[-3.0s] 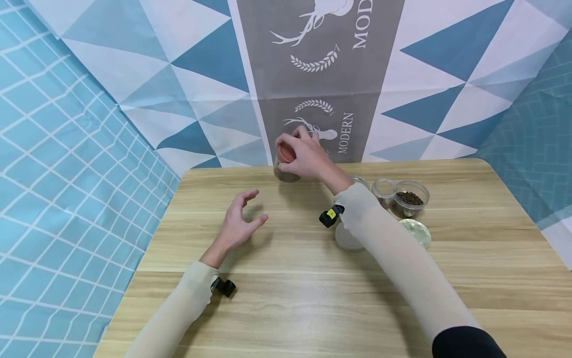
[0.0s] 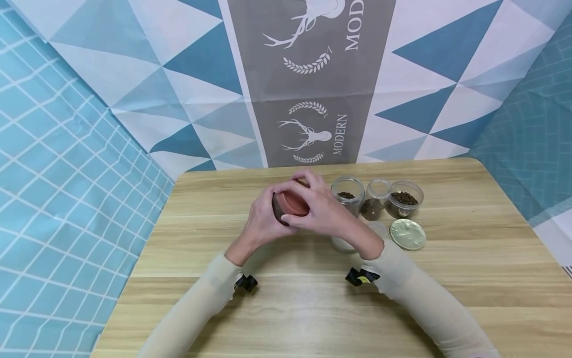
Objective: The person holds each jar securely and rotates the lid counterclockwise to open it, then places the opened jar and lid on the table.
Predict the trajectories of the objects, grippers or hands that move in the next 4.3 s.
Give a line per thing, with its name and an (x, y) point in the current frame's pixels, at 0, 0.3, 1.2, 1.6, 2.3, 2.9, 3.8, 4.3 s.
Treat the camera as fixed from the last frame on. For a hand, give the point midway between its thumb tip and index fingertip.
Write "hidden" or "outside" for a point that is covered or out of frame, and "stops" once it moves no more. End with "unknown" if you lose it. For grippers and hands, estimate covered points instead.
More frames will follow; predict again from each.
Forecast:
clear jar of coffee beans: (282, 209) (280, 207) (284, 206) (284, 208) (284, 214) (288, 221) (285, 217) (282, 212)
red-brown jar lid: (293, 202) (294, 199) (298, 200) (298, 202) (297, 208) (300, 215) (296, 207) (295, 203)
left hand: (285, 206) (283, 206) (285, 203) (285, 205) (287, 212) (291, 219) (287, 216) (284, 211)
right hand: (274, 205) (277, 200) (279, 201) (279, 203) (279, 211) (287, 224) (289, 207) (290, 192)

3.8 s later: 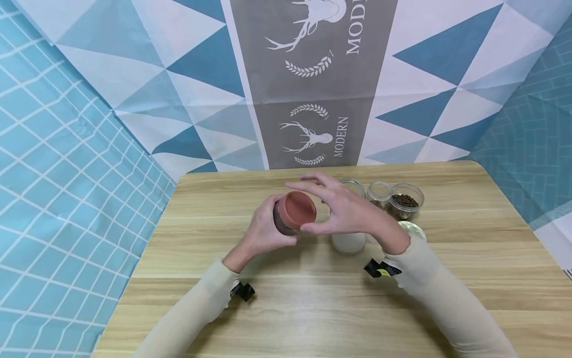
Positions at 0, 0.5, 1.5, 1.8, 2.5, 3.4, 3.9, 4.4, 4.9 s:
red-brown jar lid: (297, 209) (296, 204) (303, 208) (302, 210) (303, 217) (304, 221) (301, 214) (296, 206) (297, 206)
right hand: (290, 208) (291, 193) (285, 211) (284, 212) (288, 224) (293, 229) (288, 223) (290, 204) (294, 189)

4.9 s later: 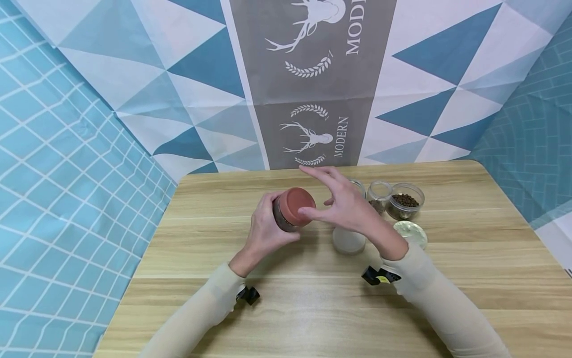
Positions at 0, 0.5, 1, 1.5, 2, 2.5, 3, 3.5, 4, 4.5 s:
clear jar of coffee beans: (285, 216) (288, 216) (289, 218) (290, 219) (291, 223) (291, 227) (292, 228) (290, 226) (287, 222) (288, 221)
red-brown jar lid: (298, 206) (302, 208) (304, 208) (305, 209) (305, 215) (306, 220) (306, 223) (303, 218) (301, 212) (304, 212)
left hand: (288, 213) (291, 214) (294, 216) (293, 220) (295, 221) (296, 227) (297, 227) (294, 226) (290, 221) (293, 220)
right hand: (294, 189) (292, 192) (290, 207) (289, 210) (289, 217) (291, 224) (292, 227) (288, 224) (292, 199) (293, 198)

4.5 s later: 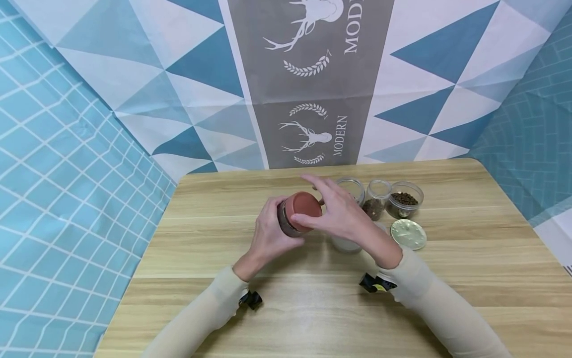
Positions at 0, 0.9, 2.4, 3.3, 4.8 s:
red-brown jar lid: (303, 211) (304, 212) (304, 224) (300, 216) (302, 213)
right hand: (292, 197) (288, 214) (291, 233) (286, 219) (287, 213)

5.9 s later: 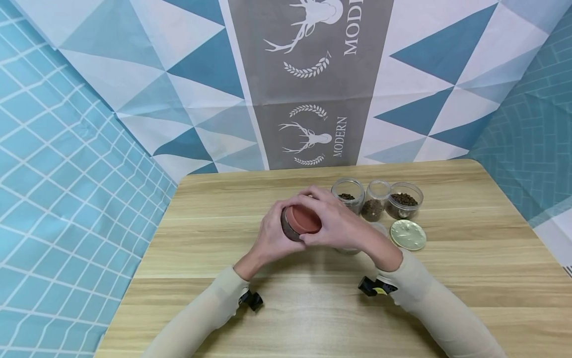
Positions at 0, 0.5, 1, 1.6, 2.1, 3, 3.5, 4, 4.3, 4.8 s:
clear jar of coffee beans: (291, 225) (292, 228) (293, 228) (295, 222) (291, 218) (277, 212) (269, 207) (263, 204) stops
red-brown jar lid: (304, 219) (305, 223) (306, 221) (314, 211) (327, 204) (369, 191) (399, 191) (420, 187) (428, 187) (437, 190)
left hand: (296, 223) (297, 227) (297, 227) (295, 224) (289, 222) (278, 216) (271, 210) (265, 206) stops
right hand: (289, 224) (290, 229) (293, 226) (301, 217) (315, 209) (356, 194) (384, 194) (407, 190) (415, 189) (427, 190)

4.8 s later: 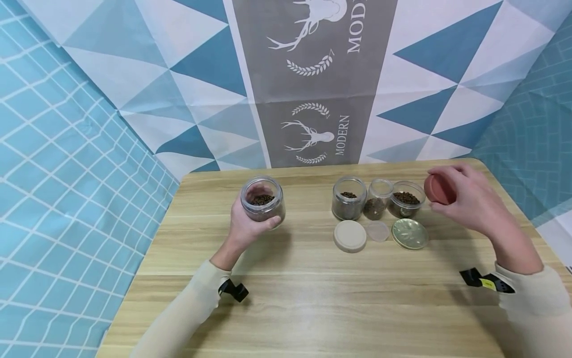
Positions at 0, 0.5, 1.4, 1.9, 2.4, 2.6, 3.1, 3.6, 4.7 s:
clear jar of coffee beans: (263, 200) (265, 201) (268, 203) (269, 204) (270, 204) (270, 204) (271, 204) (273, 204) (275, 208)
red-brown jar lid: (440, 189) (443, 198) (437, 224) (435, 226) (437, 224) (436, 224) (435, 227) (435, 228) (444, 230)
left hand: (267, 202) (268, 203) (272, 205) (273, 206) (273, 207) (273, 206) (273, 206) (276, 207) (277, 210)
right hand: (430, 188) (438, 199) (434, 229) (431, 232) (435, 230) (433, 229) (432, 232) (430, 232) (437, 204)

